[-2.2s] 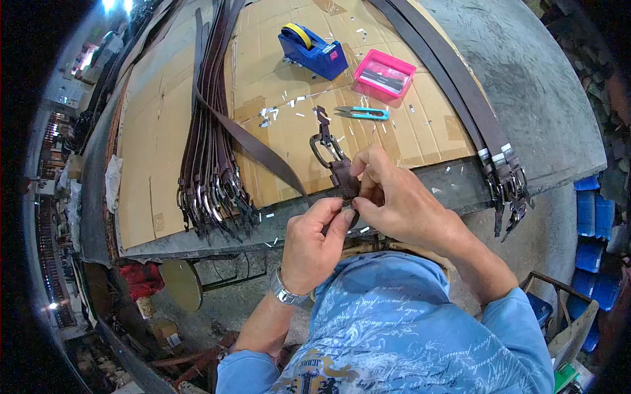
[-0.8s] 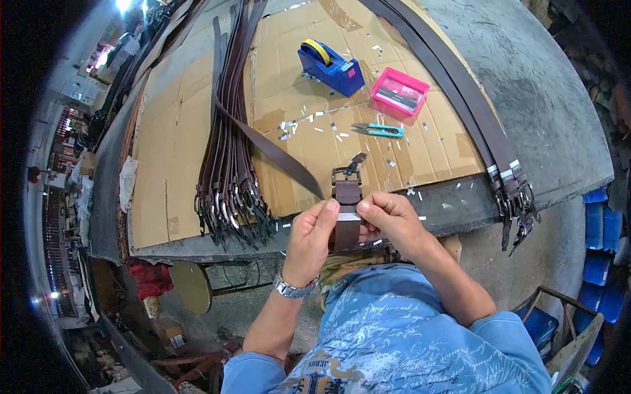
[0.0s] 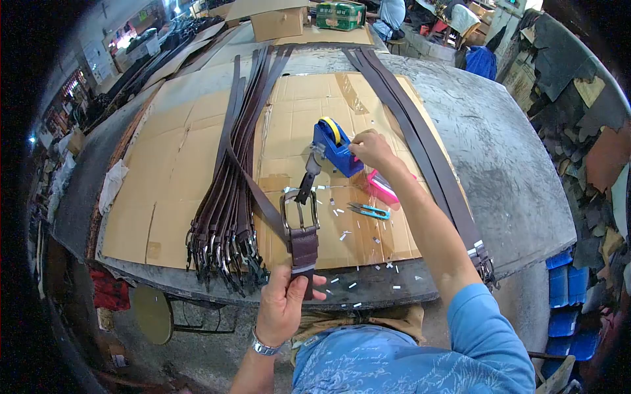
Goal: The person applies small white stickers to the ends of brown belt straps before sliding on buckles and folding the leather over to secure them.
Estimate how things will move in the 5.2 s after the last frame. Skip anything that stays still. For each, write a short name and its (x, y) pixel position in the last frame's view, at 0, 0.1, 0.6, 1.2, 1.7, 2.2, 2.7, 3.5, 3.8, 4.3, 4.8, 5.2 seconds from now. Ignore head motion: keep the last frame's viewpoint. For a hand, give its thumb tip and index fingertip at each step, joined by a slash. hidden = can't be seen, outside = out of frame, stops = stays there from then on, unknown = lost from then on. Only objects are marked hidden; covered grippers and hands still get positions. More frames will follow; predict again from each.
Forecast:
brown leather belt with metal buckle: (304, 246) (297, 243) (298, 246) (318, 242) (322, 246) (327, 250) (343, 259) stops
small piece of clear tape: hidden hidden (359, 151) hidden hidden hidden (345, 278) stops
left hand: (303, 276)/(306, 264) (299, 275)/(301, 261) (306, 276)/(306, 263) (343, 275)/(323, 248) (344, 276)/(329, 253) (344, 278)/(335, 260) (345, 287)/(347, 273) stops
right hand: (351, 142)/(354, 137) (349, 147)/(350, 146) (358, 157)/(362, 151) (365, 259)/(365, 235) (371, 273)/(371, 247) (365, 281)/(366, 280) (356, 275)/(354, 281) stops

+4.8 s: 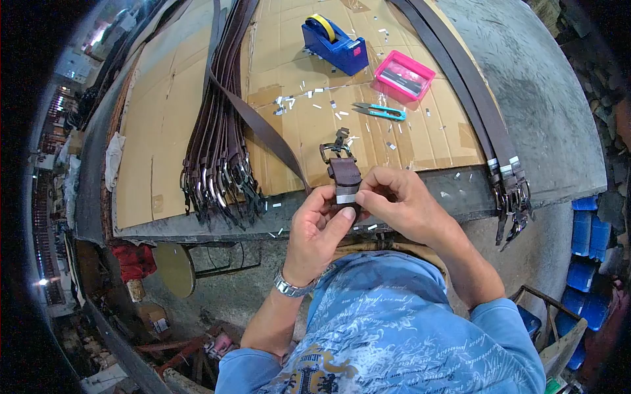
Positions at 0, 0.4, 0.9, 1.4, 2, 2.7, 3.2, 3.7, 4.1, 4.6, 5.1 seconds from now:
brown leather belt with metal buckle: (345, 174) (344, 174) (337, 174) (336, 172) (335, 172) (343, 173) (344, 174) (346, 173) (367, 178) (375, 182) (376, 235)
left hand: (350, 209)/(352, 193) (348, 206)/(351, 193) (337, 195)/(344, 195) (334, 193)/(339, 194) (330, 190)/(340, 192) (326, 187)/(341, 189) (342, 191)/(350, 195) (339, 188)/(347, 200) (360, 206)/(368, 196) (360, 206)/(363, 205) (359, 244)/(361, 229)
right hand: (361, 197)/(364, 202) (362, 197)/(365, 202) (368, 195)/(369, 198) (349, 203)/(358, 192) (365, 189)/(358, 193) (349, 186)/(350, 201) (355, 187)/(352, 195) (360, 188)/(361, 193) (390, 163)/(373, 179) (402, 156)/(393, 164) (398, 218)/(401, 191)

